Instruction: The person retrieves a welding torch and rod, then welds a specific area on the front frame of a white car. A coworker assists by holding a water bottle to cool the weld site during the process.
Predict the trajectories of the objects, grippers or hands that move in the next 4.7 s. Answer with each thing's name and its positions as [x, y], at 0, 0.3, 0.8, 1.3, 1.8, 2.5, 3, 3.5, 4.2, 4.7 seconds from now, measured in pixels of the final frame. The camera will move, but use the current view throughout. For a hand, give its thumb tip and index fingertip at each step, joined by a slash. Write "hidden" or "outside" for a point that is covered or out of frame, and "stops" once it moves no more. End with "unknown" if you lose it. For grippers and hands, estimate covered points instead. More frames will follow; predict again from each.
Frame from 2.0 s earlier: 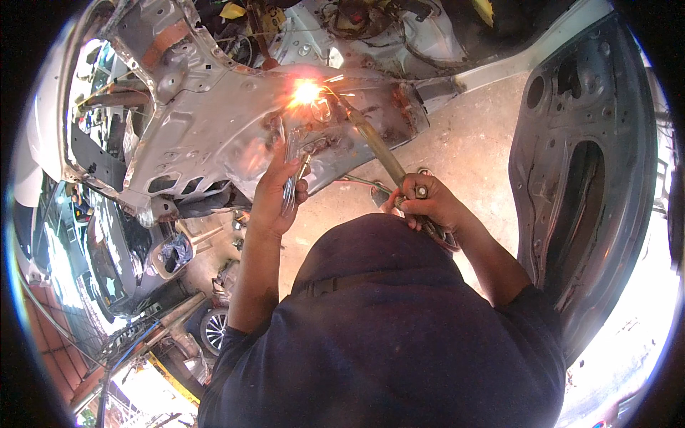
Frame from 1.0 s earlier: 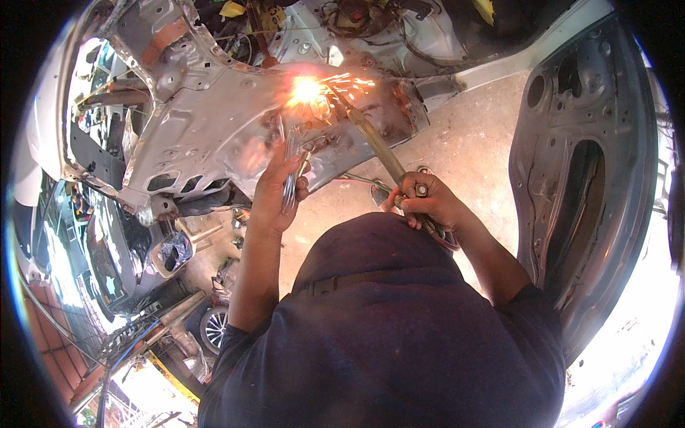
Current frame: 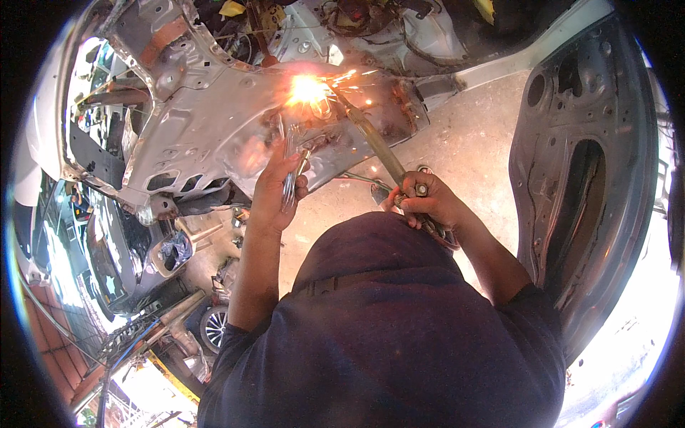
bundle of silver welding wire: [291, 168] [292, 167] [294, 171] [302, 160] stops
left hand: [295, 158]/[290, 138] [296, 158]/[291, 137] [298, 162]/[293, 141] [310, 148]/[307, 131] [310, 146]/[304, 129] [311, 147]/[306, 130] [310, 143]/[304, 128] [310, 143]/[308, 130] stops

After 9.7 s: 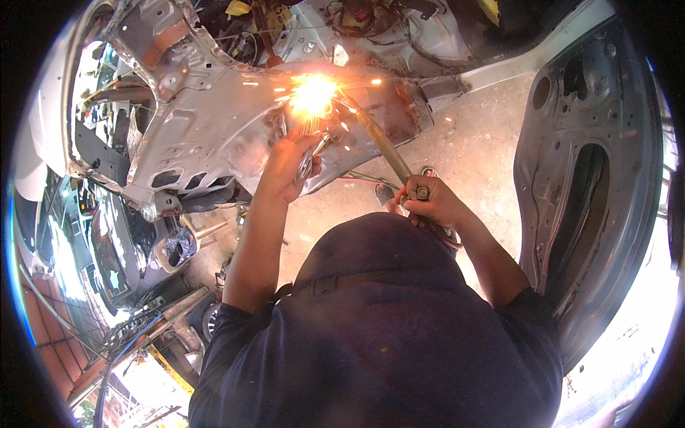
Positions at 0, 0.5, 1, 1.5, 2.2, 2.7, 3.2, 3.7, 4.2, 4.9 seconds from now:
bundle of silver welding wire: [307, 152] [308, 151] [308, 151] [309, 149] [310, 149] [311, 146] [312, 146] [312, 145] [303, 158] [283, 144]
left hand: [316, 136]/[317, 128] [316, 134]/[317, 126] [317, 134]/[313, 125] [317, 133]/[318, 126] [319, 132]/[319, 127] [319, 130]/[317, 127] [320, 128]/[318, 126] [320, 128]/[321, 125] [313, 137]/[313, 130] [300, 150]/[281, 138]

